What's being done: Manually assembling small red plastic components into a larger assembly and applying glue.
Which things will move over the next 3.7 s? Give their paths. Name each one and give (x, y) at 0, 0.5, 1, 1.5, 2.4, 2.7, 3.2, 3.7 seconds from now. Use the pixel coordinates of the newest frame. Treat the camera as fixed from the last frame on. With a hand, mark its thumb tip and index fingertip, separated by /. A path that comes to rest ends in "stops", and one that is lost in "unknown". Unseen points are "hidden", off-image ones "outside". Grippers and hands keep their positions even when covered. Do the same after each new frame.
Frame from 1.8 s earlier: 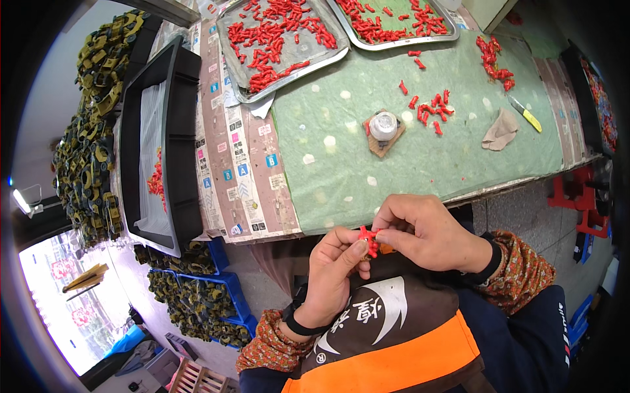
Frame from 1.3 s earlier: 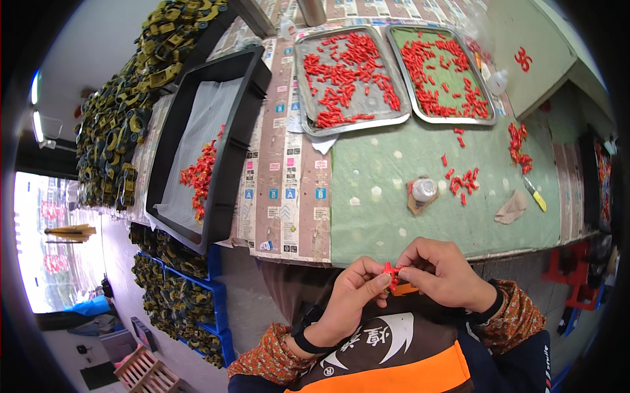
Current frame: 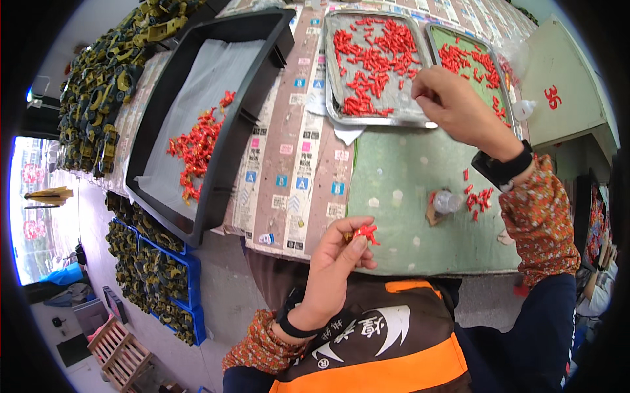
red and gold plastic toy figure: (365, 233) (396, 254) (417, 271) (414, 266) (400, 261) (399, 262) (402, 273) (408, 281)
small red plastic limb piece: hidden (458, 231) (431, 269) (458, 231) (460, 204) (459, 212) (424, 277) (422, 285)
left hand: (363, 239)/(367, 223) (398, 258)/(395, 242) (422, 273)/(422, 264) (414, 272)/(414, 253) (398, 263)/(403, 250) (396, 261)/(404, 247) (395, 271)/(405, 255) (402, 284)/(409, 267)
right hand: (425, 102)/(424, 98) (461, 234)/(460, 223) (439, 273)/(441, 266) (462, 238)/(466, 234) (467, 213)/(467, 204) (468, 217)/(468, 211) (433, 279)/(437, 274) (429, 288)/(435, 285)

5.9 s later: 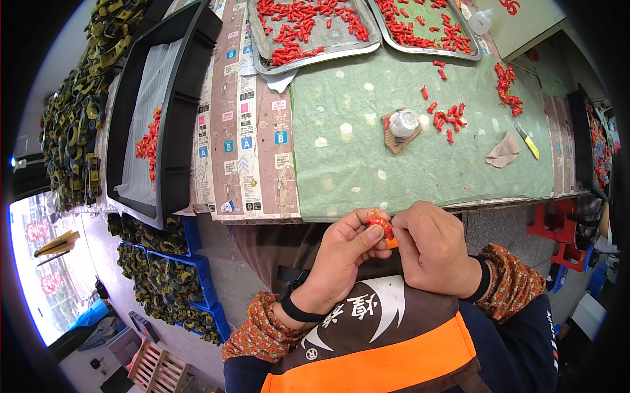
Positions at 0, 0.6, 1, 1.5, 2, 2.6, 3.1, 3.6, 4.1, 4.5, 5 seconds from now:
red and gold plastic toy figure: (380, 225) (377, 226) (385, 235) (381, 242) (380, 239) (377, 239) (276, 176) (264, 170) stops
red and gold plastic toy figure: hidden hidden hidden hidden hidden hidden hidden (511, 103) (517, 124) (438, 216) (387, 213)
left hand: (376, 226)/(384, 217) (377, 231)/(377, 214) (372, 245)/(375, 238) (363, 236)/(364, 232) (371, 243)/(376, 233) (371, 241)/(375, 237) (273, 185)/(268, 177) (241, 177)/(229, 159) (413, 240)/(426, 210) (428, 230)/(439, 201) (391, 225)/(398, 203)
right hand: (402, 230)/(405, 229) (401, 229)/(404, 222) (398, 244)/(399, 228) (399, 247)/(400, 236) (397, 244)/(399, 234) (394, 245)/(399, 237) (472, 137)/(473, 129) (518, 106)/(519, 98) (531, 135)/(533, 126) (458, 224)/(459, 206) (429, 104)/(438, 104)

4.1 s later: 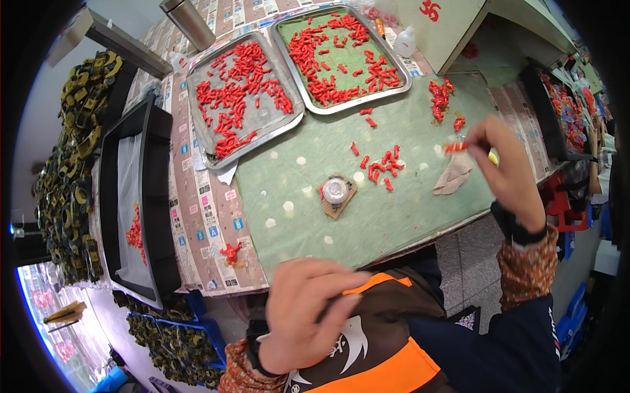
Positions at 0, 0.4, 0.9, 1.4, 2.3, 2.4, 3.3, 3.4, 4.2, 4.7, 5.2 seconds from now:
red and gold plastic toy figure: (456, 147) (380, 269) (336, 274) (318, 274) (346, 259) (342, 260) (327, 261) (328, 260) (312, 276) (317, 289) (321, 293)
small red plastic limb piece: hidden hidden hidden hidden (377, 232) (373, 231) (344, 188) (343, 188) (321, 276) (321, 290) hidden
left hand: (352, 299)/(353, 276) (378, 280)/(381, 254) (340, 284)/(346, 262) (320, 280)/(318, 265) (343, 268)/(341, 249) (341, 268)/(339, 249) (324, 267)/(325, 250) (325, 267)/(325, 251) (319, 281)/(305, 270) (324, 295)/(304, 290) (325, 292)/(312, 293)
right hand: (474, 153)/(474, 143) (399, 273)/(394, 259) (364, 155)/(374, 152) (362, 168)/(363, 158) (382, 233)/(380, 229) (380, 232)/(379, 227) (354, 184)/(354, 183) (353, 185)/(352, 183) (328, 275)/(331, 268) (325, 288)/(330, 285) (330, 294)/(338, 290)

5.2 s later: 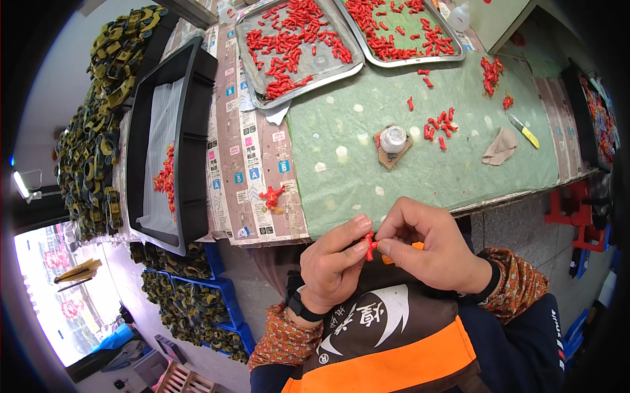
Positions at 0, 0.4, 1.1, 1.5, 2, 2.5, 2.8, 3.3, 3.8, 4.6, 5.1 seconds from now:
red and gold plastic toy figure: (369, 245) (372, 247) (375, 249) (376, 248) (376, 247) (376, 245) (370, 242) (368, 247) (372, 250) (349, 211) (337, 207)
left hand: (371, 246)/(362, 243) (369, 247)/(365, 246) (367, 247)/(367, 246) (368, 247)/(368, 245) (368, 246)/(368, 245) (372, 245)/(370, 242) (370, 248)/(363, 243) (366, 251)/(362, 250) (369, 250)/(366, 252) (347, 220)/(336, 204) (331, 212)/(331, 195)
right hand: (380, 245)/(389, 242) (381, 248)/(389, 245) (381, 248)/(388, 244) (383, 246)/(389, 244) (382, 245)/(389, 243) (382, 242)/(388, 239) (387, 238)/(390, 235) (385, 247)/(385, 238) (381, 251)/(387, 246) (420, 77)/(424, 75) (358, 56)/(357, 53)

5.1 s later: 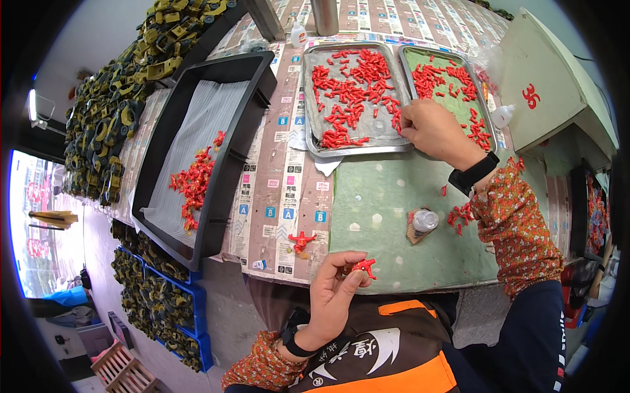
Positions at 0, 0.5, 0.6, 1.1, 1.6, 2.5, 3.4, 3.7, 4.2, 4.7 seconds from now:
red and gold plastic toy figure: (363, 266) (361, 266) (362, 266) (357, 261) (359, 260) (359, 262) (400, 281) (391, 289) (398, 284) (387, 276)
small red plastic limb piece: hidden hidden hidden hidden hidden hidden (410, 281) (411, 292) (447, 234) (435, 220)
left hand: (358, 270)/(360, 255) (357, 270)/(358, 255) (357, 270)/(358, 254) (356, 267)/(354, 251) (355, 263)/(353, 249) (358, 267)/(355, 255) (401, 288)/(398, 273) (397, 290)/(397, 283) (400, 288)/(399, 276) (389, 281)/(391, 267)
right hand: (411, 130)/(410, 126) (407, 122)/(404, 118) (403, 123)/(398, 120) (399, 132)/(394, 125) (395, 125)/(395, 121) (394, 128)/(395, 122) (417, 285)/(421, 281) (412, 297)/(414, 289) (453, 239)/(454, 233) (446, 225)/(442, 215)

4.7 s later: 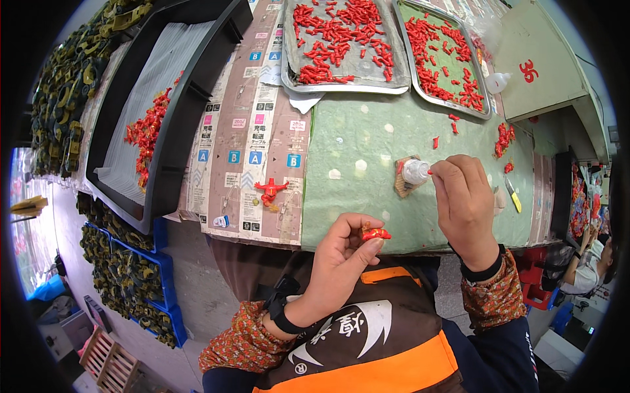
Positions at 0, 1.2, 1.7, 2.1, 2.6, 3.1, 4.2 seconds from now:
red and gold plastic toy figure: (373, 234) (376, 243) (381, 254) (381, 255) (381, 256) (381, 258) (377, 262)
small red plastic limb piece: (430, 172) (421, 228) (397, 255) (395, 257) hidden hidden hidden
left hand: (377, 240)/(377, 224) (372, 244)/(381, 229) (374, 254)/(380, 237) (376, 254)/(380, 241) (378, 253)/(382, 247) (378, 254)/(383, 252) (375, 269)/(374, 249)
right hand: (441, 179)/(439, 167) (431, 231)/(431, 225) (408, 256)/(412, 250) (405, 259)/(409, 252) (404, 262)/(409, 257) (403, 265)/(406, 260) (399, 268)/(402, 258)

